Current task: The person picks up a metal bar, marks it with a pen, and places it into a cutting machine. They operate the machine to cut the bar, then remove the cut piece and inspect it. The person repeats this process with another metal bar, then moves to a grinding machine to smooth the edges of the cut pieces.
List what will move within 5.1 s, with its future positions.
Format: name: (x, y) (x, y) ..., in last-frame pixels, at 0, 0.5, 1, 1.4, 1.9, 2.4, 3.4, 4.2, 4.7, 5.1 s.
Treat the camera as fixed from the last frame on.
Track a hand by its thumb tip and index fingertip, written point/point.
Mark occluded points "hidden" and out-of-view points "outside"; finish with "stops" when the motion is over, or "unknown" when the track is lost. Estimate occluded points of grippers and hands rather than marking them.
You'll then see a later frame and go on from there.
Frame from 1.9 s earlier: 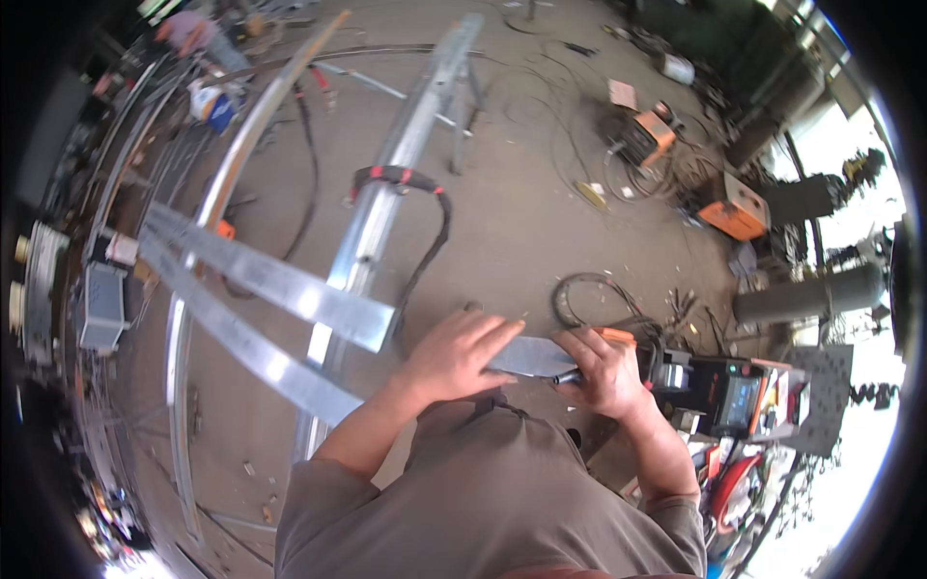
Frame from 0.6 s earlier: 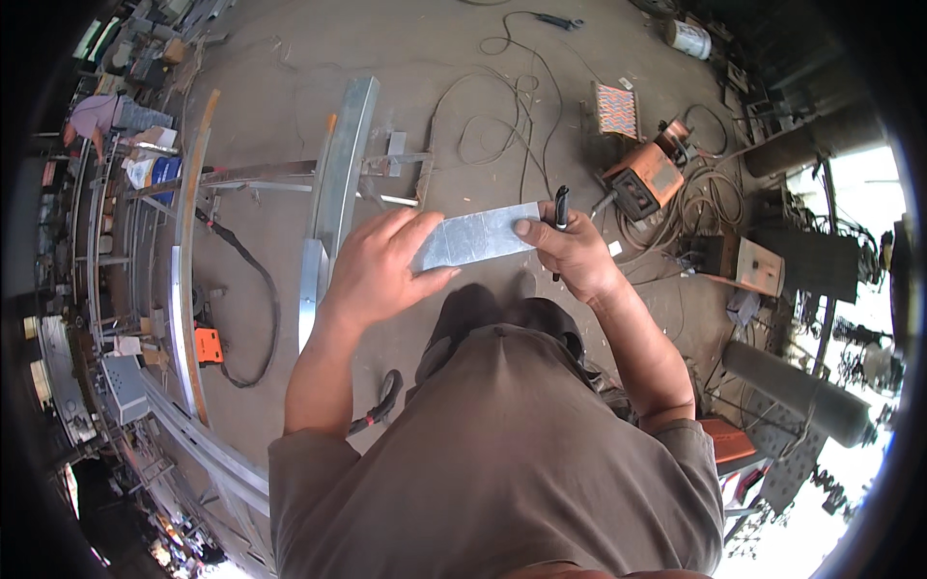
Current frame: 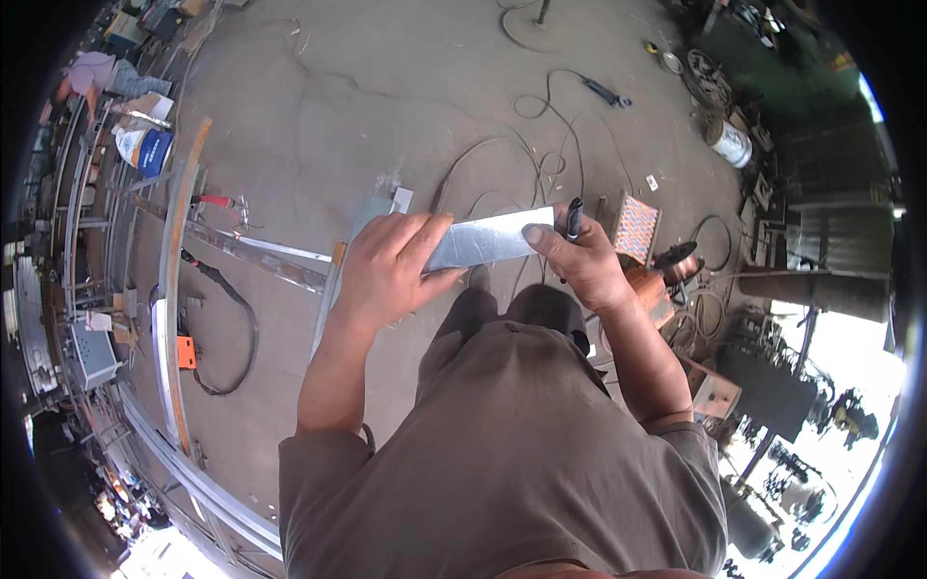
short flat metal bar: (487, 240) (465, 4) outside outside outside outside outside outside outside hidden
black marker pen: (574, 220) outside outside outside outside outside outside outside hidden hidden
left hand: (450, 270)/(445, 224) (426, 24)/outside outside outside outside outside outside outside outside unknown
right hand: (531, 238)/(527, 234) (488, 8)/(486, 7) outside outside outside outside outside outside unknown

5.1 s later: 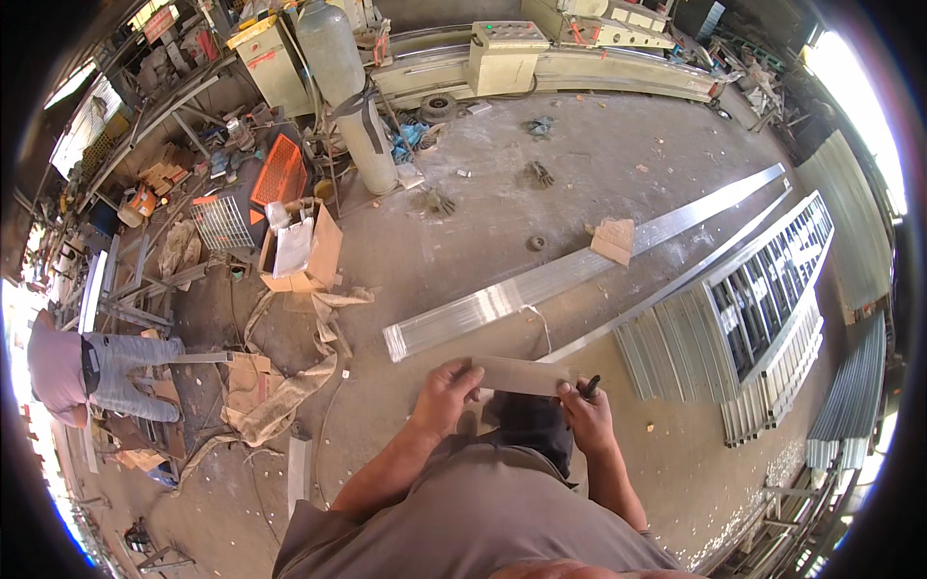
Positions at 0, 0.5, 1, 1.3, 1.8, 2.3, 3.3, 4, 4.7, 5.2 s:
short flat metal bar: (519, 376) (520, 175) (522, 92) (493, 51) (443, 14) (409, 7) (369, 29) (370, 28) (369, 31) (373, 22)
black marker pen: (588, 389) (570, 179) (559, 92) (525, 48) (467, 10) (428, 2) (382, 21) (380, 21) (380, 22) (388, 16)
left hand: (478, 370)/(485, 368) (484, 174)/(488, 178) (497, 88)/(501, 94) (471, 49)/(475, 53) (428, 14)/(429, 17) (397, 7)/(397, 10) (359, 30)/(358, 34) (360, 31)/(359, 34) (358, 34)/(357, 38) (363, 23)/(359, 28)
right hand: (562, 385)/(558, 395) (551, 178)/(549, 190) (545, 93)/(547, 98) (513, 50)/(514, 55) (458, 12)/(459, 17) (422, 3)/(422, 8) (379, 24)/(383, 26) stops

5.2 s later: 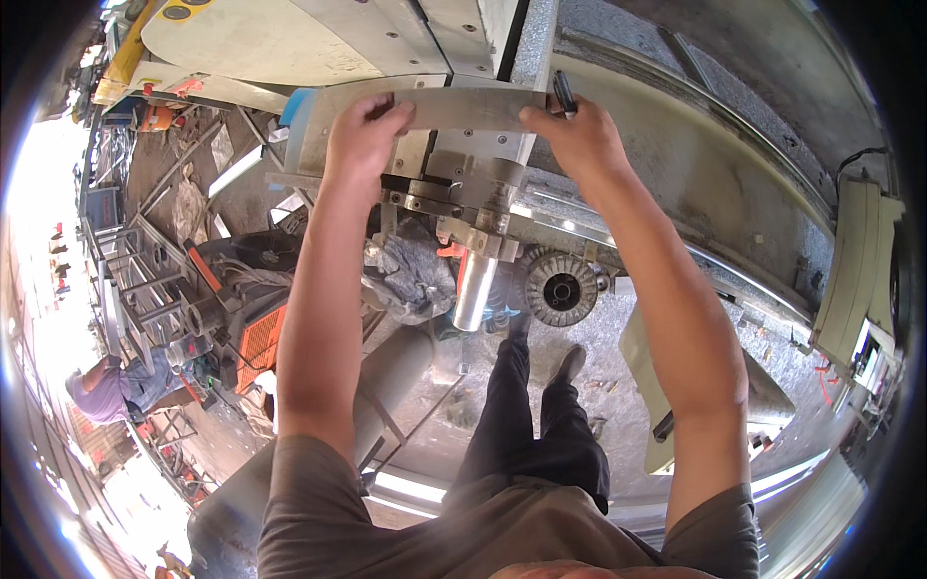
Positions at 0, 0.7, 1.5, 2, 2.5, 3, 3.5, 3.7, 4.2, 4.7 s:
short flat metal bar: (468, 109) (612, 447) (648, 562) (627, 564) (625, 542) (627, 548) (625, 548) (622, 550) (617, 560) (603, 561)
black marker pen: (563, 94) (717, 417) (732, 545) (697, 559) (659, 550) (661, 553) (662, 556) (659, 567) (657, 565) (649, 570)
left hand: (411, 103)/(400, 104) (539, 469)/(522, 443) (602, 573)/(601, 558) outside/(609, 563) (595, 573)/(604, 552) (601, 578)/(603, 563) (600, 576)/(609, 559) (598, 571)/(610, 550) outside/(616, 569) outside/(612, 567)
right hand: (521, 117)/(545, 122) (677, 433)/(676, 406) (696, 561)/(701, 541) (657, 574)/(668, 544) (622, 560)/(621, 545) (624, 564)/(624, 547) (623, 568)/(625, 549) (620, 578)/(622, 561) (619, 576)/(627, 555) outside/(621, 558)

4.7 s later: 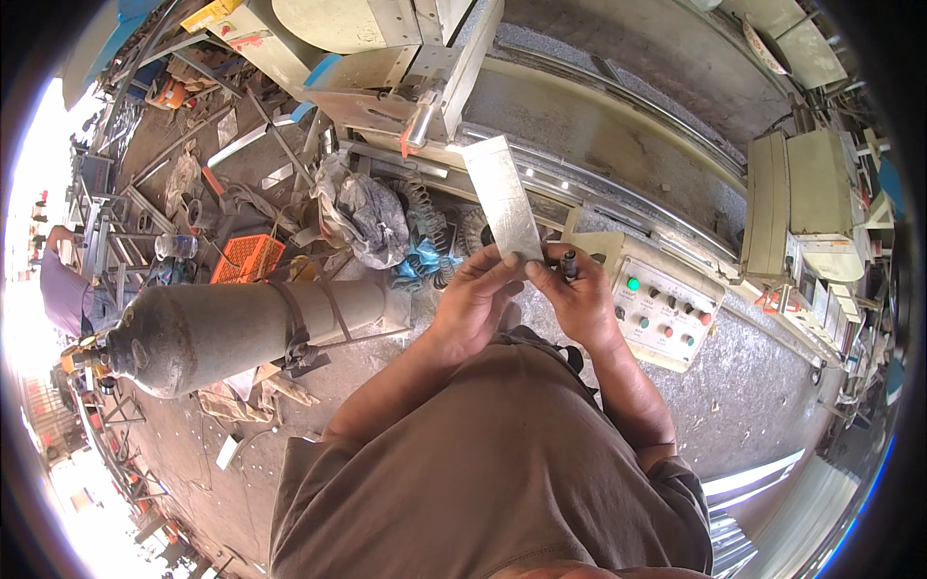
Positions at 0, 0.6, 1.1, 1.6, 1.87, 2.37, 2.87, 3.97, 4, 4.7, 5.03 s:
short flat metal bar: (503, 203) (500, 205) (504, 210) (496, 216) (492, 220) (498, 227) (494, 225) (475, 223) (476, 228) (517, 253) (521, 257)
black marker pen: (571, 266) (571, 267) (580, 255) (572, 270) (569, 280) (565, 281) (559, 284) (549, 290) (555, 290) (640, 336) (621, 315)
left hand: (511, 258)/(524, 244) (513, 263)/(525, 250) (514, 267)/(516, 259) (510, 259)/(519, 248) (496, 255)/(510, 244) (483, 248)/(508, 246) (482, 246)/(507, 245) (494, 264)/(497, 248) (489, 267)/(492, 250) (512, 283)/(514, 268) (517, 288)/(518, 274)
right hand: (531, 267)/(535, 254) (534, 271)/(541, 261) (539, 266)/(534, 264) (534, 278)/(530, 270) (521, 295)/(530, 269) (512, 289)/(518, 262) (512, 288)/(517, 260) (533, 297)/(538, 262) (533, 301)/(539, 260) (627, 332)/(631, 332) (613, 315)/(621, 321)

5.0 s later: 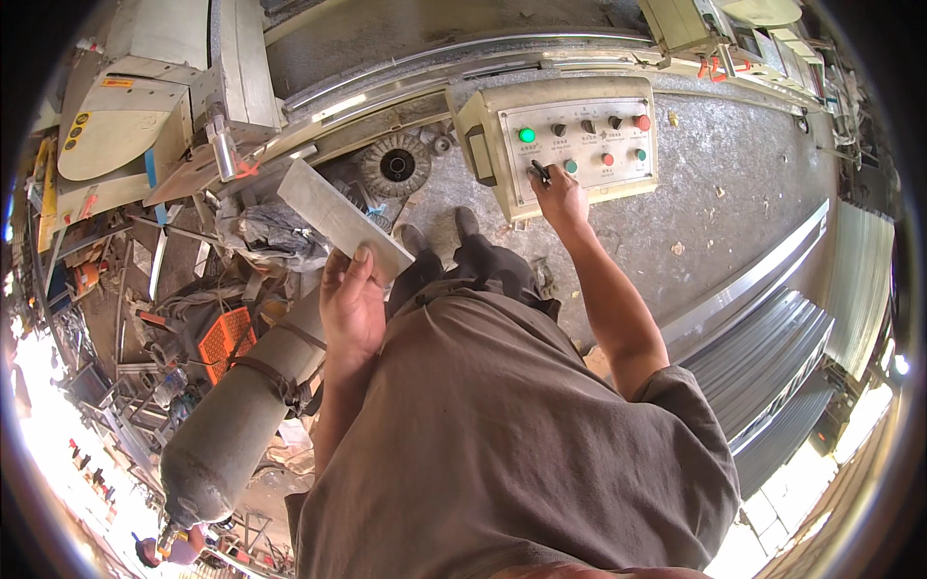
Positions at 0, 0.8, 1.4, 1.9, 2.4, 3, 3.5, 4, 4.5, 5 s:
black marker pen: (542, 172) (569, 187) (569, 188) (563, 184) (556, 184) (541, 170) (541, 167) (544, 164) (542, 169) (536, 173)
right hand: (532, 178)/(546, 178) (557, 190)/(559, 195) (555, 195)/(556, 197) (550, 191)/(550, 191) (541, 185)/(550, 185) (533, 174)/(548, 174) (535, 170)/(550, 177) (537, 166)/(548, 173) (537, 172)/(546, 174) (539, 181)/(542, 171)

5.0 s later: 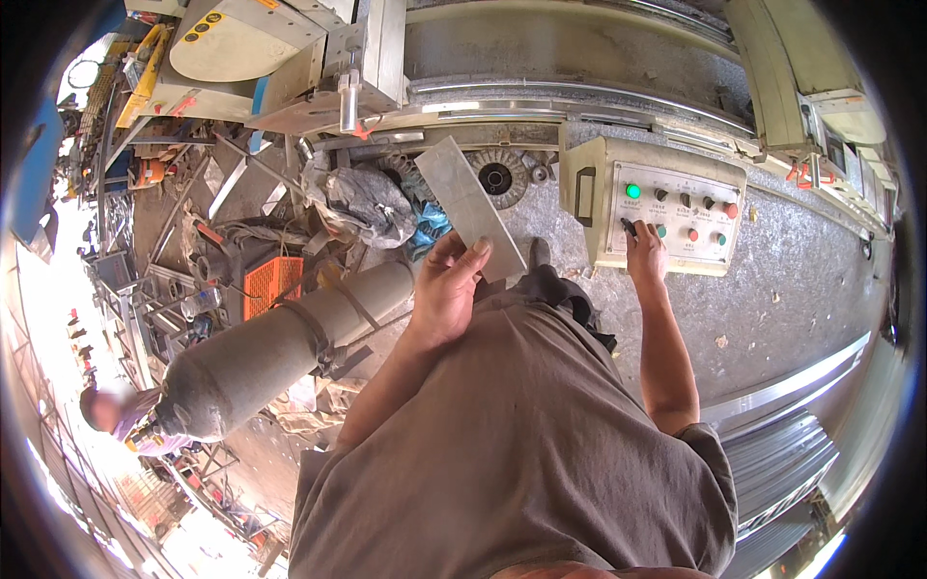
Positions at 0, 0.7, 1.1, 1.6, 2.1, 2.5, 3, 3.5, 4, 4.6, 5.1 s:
short flat metal bar: (469, 210) (471, 219) (489, 216) (503, 218) (515, 225) (511, 228) (507, 230) (513, 229) (511, 227) (517, 223) (521, 218)
black marker pen: (629, 229) (627, 228) (632, 234) (682, 227) (688, 203) (683, 200) (685, 226) (672, 247) (681, 256) (651, 253) (643, 245)
left hand: (479, 247)/(481, 232) (473, 252)/(478, 235) (490, 252)/(490, 228) (503, 256)/(503, 231) (521, 258)/(519, 236) (515, 267)/(514, 237) (511, 269)/(511, 242) (515, 266)/(516, 241) (513, 265)/(512, 239) (520, 258)/(519, 233) (525, 253)/(525, 233)
right hand: (629, 237)/(635, 229) (624, 236)/(632, 229) (630, 240)/(637, 233) (671, 228)/(674, 226) (683, 208)/(689, 199) (686, 208)/(684, 195) (674, 226)/(677, 223) (658, 247)/(660, 247) (672, 255)/(673, 254) (653, 263)/(656, 244) (652, 259)/(652, 246)

